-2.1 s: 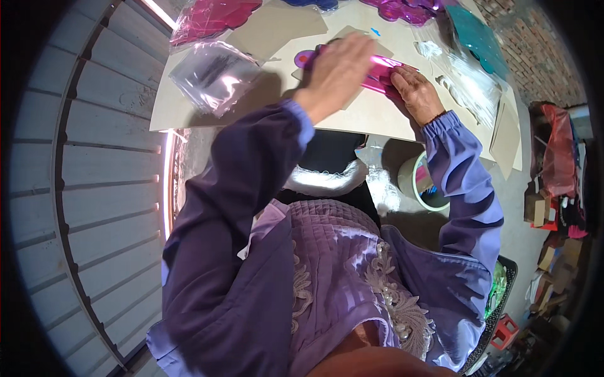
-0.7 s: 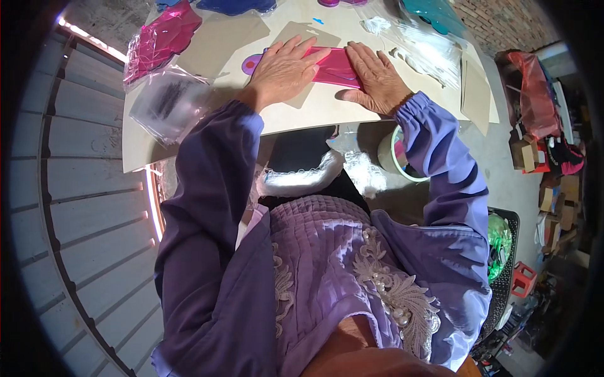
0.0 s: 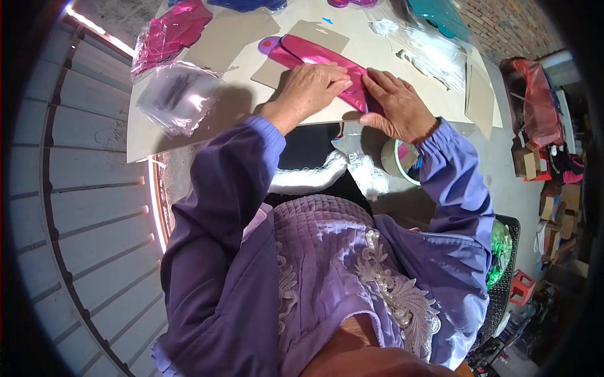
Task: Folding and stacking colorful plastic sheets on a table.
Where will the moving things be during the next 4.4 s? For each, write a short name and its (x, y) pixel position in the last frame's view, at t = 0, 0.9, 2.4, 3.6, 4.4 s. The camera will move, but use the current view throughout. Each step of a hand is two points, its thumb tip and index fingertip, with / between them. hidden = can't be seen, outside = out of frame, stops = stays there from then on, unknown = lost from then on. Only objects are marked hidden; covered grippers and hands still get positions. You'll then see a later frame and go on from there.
stack of pink and purple foil sheets: (340, 75) (339, 93) (336, 95) (333, 87) (333, 89)
left hand: (346, 83)/(345, 76) (344, 118)/(349, 108) (319, 102)/(329, 80) (326, 78)/(333, 65) (346, 84)/(352, 44)
right hand: (360, 123)/(370, 72) (329, 77)/(321, 46) (335, 79)/(326, 48) (327, 94)/(323, 50) (327, 98)/(323, 55)

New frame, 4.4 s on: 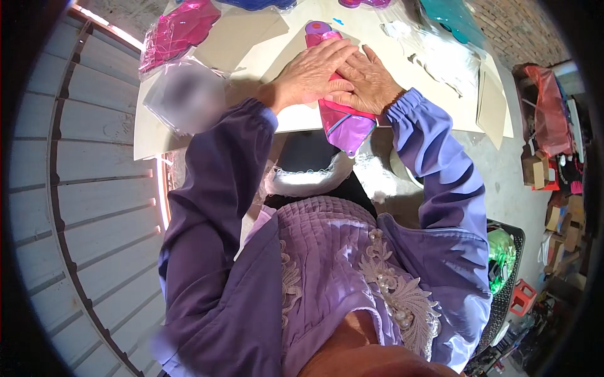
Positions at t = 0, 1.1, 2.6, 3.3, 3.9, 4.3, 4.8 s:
stack of pink and purple foil sheets: (337, 90) (341, 94) (340, 86) (339, 68) (344, 93) (345, 94) (344, 98)
left hand: (349, 85)/(355, 45) (345, 86)/(355, 60) (330, 112)/(336, 87) (330, 95)/(324, 79) (323, 99)/(332, 97) (317, 108)/(330, 98) (321, 110)/(330, 93)
right hand: (331, 99)/(327, 56) (380, 129)/(370, 96) (360, 88)/(352, 82) (363, 83)/(360, 83) (363, 105)/(352, 93) stops

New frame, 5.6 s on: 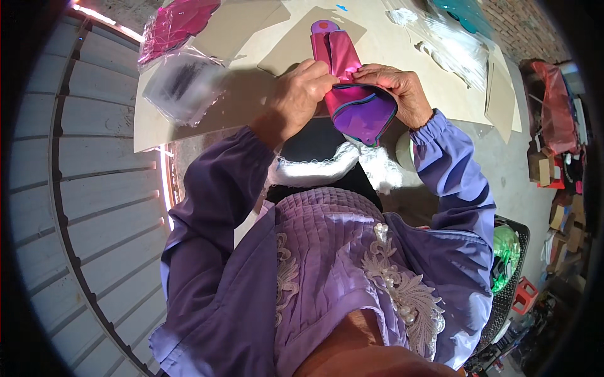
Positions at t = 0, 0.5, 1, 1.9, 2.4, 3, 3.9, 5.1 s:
stack of pink and purple foil sheets: (349, 85) (342, 55) (340, 41) (338, 44) (355, 45) (352, 94) (353, 102) (350, 102)
left hand: (327, 89)/(336, 82) (335, 81)/(320, 78) (338, 70)/(320, 76) (333, 35)/(315, 23) (344, 47)/(344, 37) (323, 102)/(348, 78) (365, 84)/(377, 61) (370, 97)/(379, 72)
right hand: (367, 90)/(358, 81) (367, 70)/(366, 73) (362, 63)/(364, 63) (354, 61)/(362, 50) (369, 50)/(368, 45) (379, 108)/(366, 97) (382, 122)/(374, 101) (381, 124)/(357, 112)

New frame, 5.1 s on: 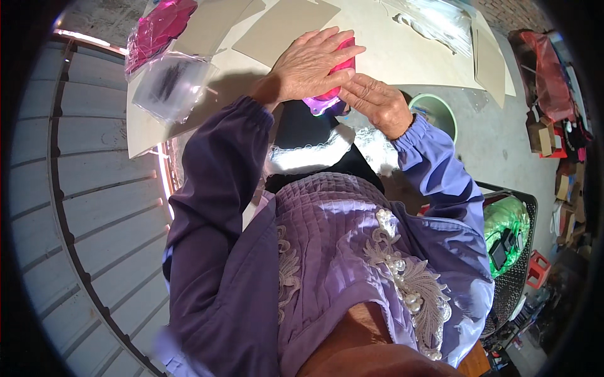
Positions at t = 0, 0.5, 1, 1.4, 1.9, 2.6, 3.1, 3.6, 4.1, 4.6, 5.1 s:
stack of pink and purple foil sheets: (333, 80) (338, 81) (332, 74) (332, 71) (334, 73) (332, 64) (334, 61) (333, 60) (330, 60) (350, 61) (349, 62)
left hand: (353, 73)/(359, 48) (355, 76)/(359, 36) (307, 77)/(325, 60) (301, 96)/(325, 81) (311, 92)/(325, 82) (318, 86)/(321, 78) (321, 69)/(309, 75) (316, 66)/(303, 73) (308, 64)/(300, 57) (346, 55)/(346, 44) (347, 56)/(346, 33)
right hand: (367, 99)/(341, 88) (367, 86)/(352, 66) (363, 88)/(344, 74) (363, 89)/(346, 74) (366, 90)/(350, 76) (361, 85)/(355, 77) (358, 71)/(362, 69) (358, 68)/(361, 67) (354, 71)/(363, 68) (353, 70)/(359, 66) (361, 67)/(367, 56)

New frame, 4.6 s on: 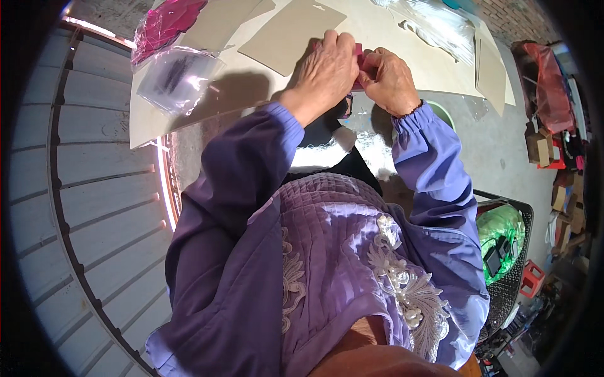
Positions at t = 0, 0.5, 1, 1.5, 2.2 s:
stack of pink and purple foil sheets: (357, 64) (355, 66) (360, 67) (358, 73) (319, 85)
left hand: (353, 59)/(354, 47) (354, 59)/(354, 37) (356, 64)/(358, 42) (353, 67)/(360, 47) (313, 94)/(309, 80)
right hand: (359, 74)/(365, 69) (367, 72)/(373, 61) (368, 98)/(360, 81) (366, 100)/(359, 88) (342, 69)/(338, 46)

